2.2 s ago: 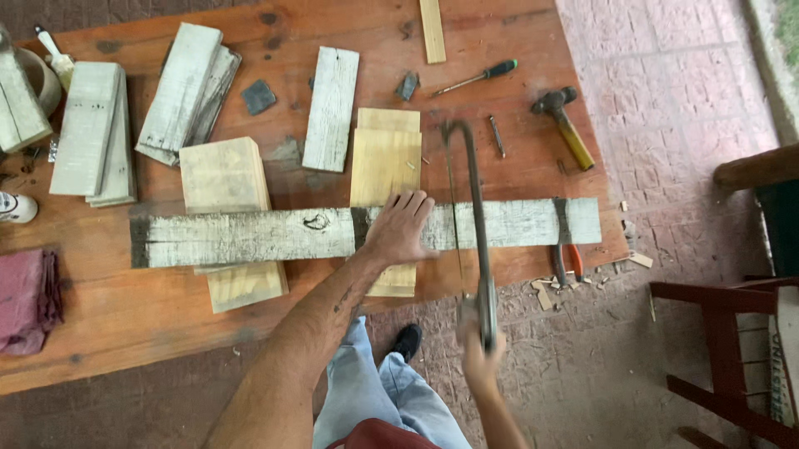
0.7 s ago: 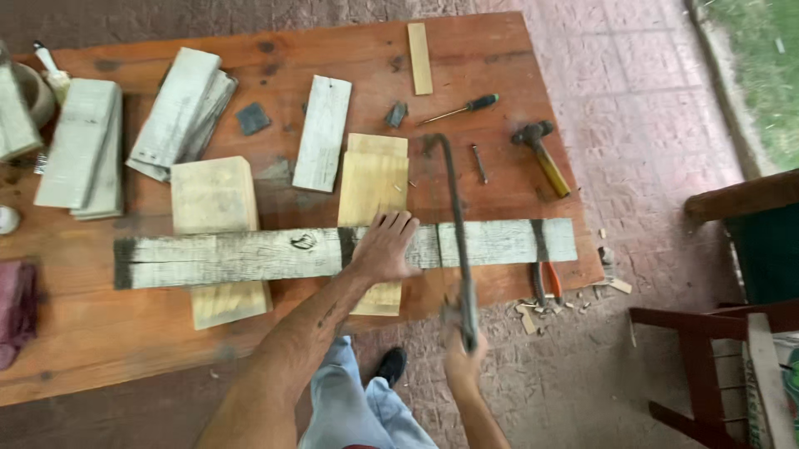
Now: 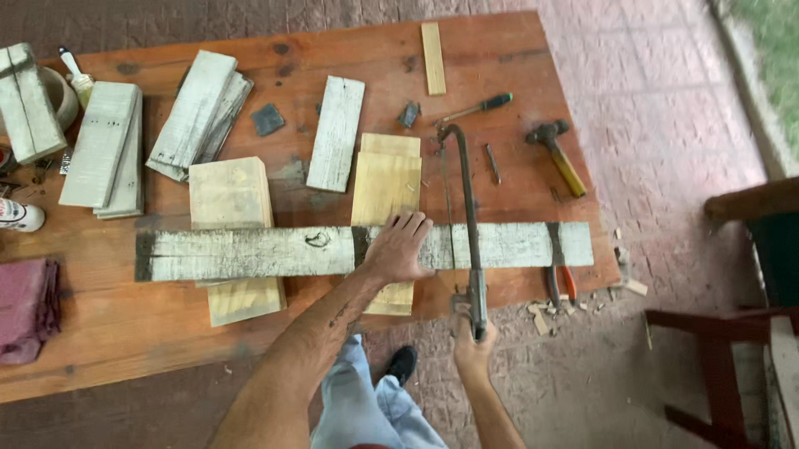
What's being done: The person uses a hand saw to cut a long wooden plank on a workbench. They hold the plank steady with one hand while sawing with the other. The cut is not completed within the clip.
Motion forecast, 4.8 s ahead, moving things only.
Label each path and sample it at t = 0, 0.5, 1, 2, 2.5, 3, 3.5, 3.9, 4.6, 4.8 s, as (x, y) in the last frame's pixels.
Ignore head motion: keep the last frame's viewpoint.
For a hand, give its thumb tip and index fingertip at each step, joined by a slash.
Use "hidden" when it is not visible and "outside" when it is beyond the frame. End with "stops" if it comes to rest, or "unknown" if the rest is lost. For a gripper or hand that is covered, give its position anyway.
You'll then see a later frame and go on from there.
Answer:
metal hacksaw: (472, 237) (478, 300) (474, 262) (479, 269) (472, 290) (472, 237) (473, 249) (483, 268) (471, 234) (485, 291)
right hand: (462, 323)/(461, 344) (468, 381)/(471, 397) (464, 338)/(462, 359) (458, 346)/(461, 362) (459, 369)/(467, 383) (459, 311)/(455, 331) (464, 332)/(467, 352) (467, 353)/(466, 371) (461, 306)/(459, 332) (479, 362)/(479, 390)

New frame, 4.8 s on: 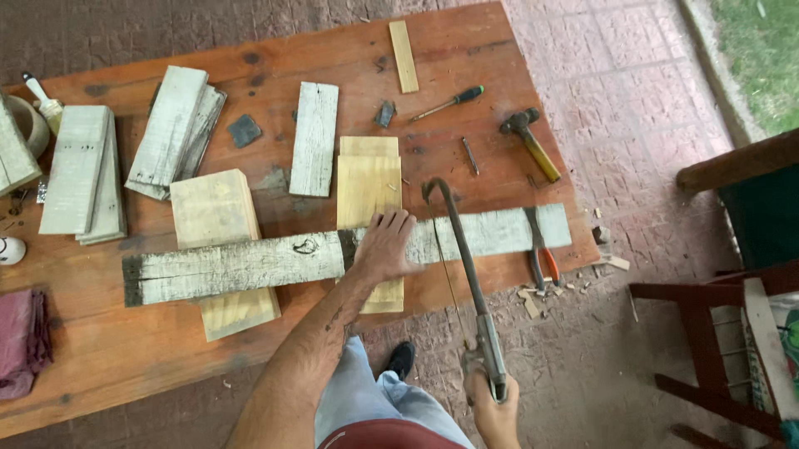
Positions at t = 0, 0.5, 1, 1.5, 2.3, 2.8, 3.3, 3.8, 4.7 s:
metal hacksaw: (473, 284) (465, 265) (455, 229) (470, 272) (477, 298) (461, 252) (446, 226) (463, 280) (498, 249)
left hand: (427, 268)/(413, 222) (427, 270)/(412, 223) (431, 275)/(411, 228) (425, 272)/(413, 225) (427, 266)/(414, 222) (430, 269)/(413, 225) (429, 266)/(413, 223) (428, 267)/(412, 223) (422, 249)/(409, 209)
right hand: (473, 352)/(475, 378) (463, 329)/(468, 363) (459, 298)/(457, 327) (467, 334)/(474, 366) (478, 370)/(486, 402) (461, 323)/(466, 346) (448, 310)/(456, 325) (466, 357)/(473, 377) (497, 318)/(512, 355)

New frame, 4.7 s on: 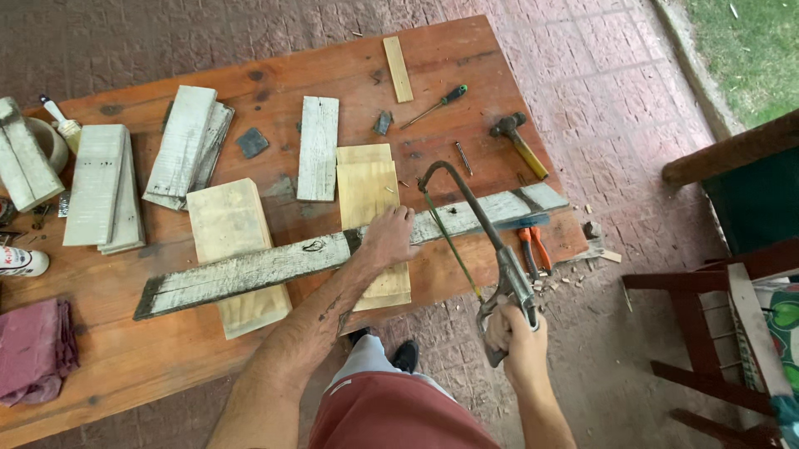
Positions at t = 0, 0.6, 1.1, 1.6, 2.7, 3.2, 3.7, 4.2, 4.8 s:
metal hacksaw: (494, 241) (489, 234) (478, 257) (464, 270) (463, 231) (463, 243) (460, 231) (519, 240) (447, 157)
left hand: (424, 247)/(410, 210) (429, 243)/(408, 216) (436, 259)/(410, 210) (431, 262)/(413, 213) (426, 267)/(415, 221) (431, 265)/(413, 220) (433, 266)/(412, 220) (437, 254)/(418, 211) (285, 393)/(294, 363)
right hand: (497, 303)/(512, 334) (495, 296)/(512, 328) (496, 334)/(496, 349) (484, 347)/(490, 369) (463, 295)/(462, 306) (470, 312)/(468, 332) (467, 296)/(464, 309) (527, 320)/(530, 346) (476, 216)/(485, 234)

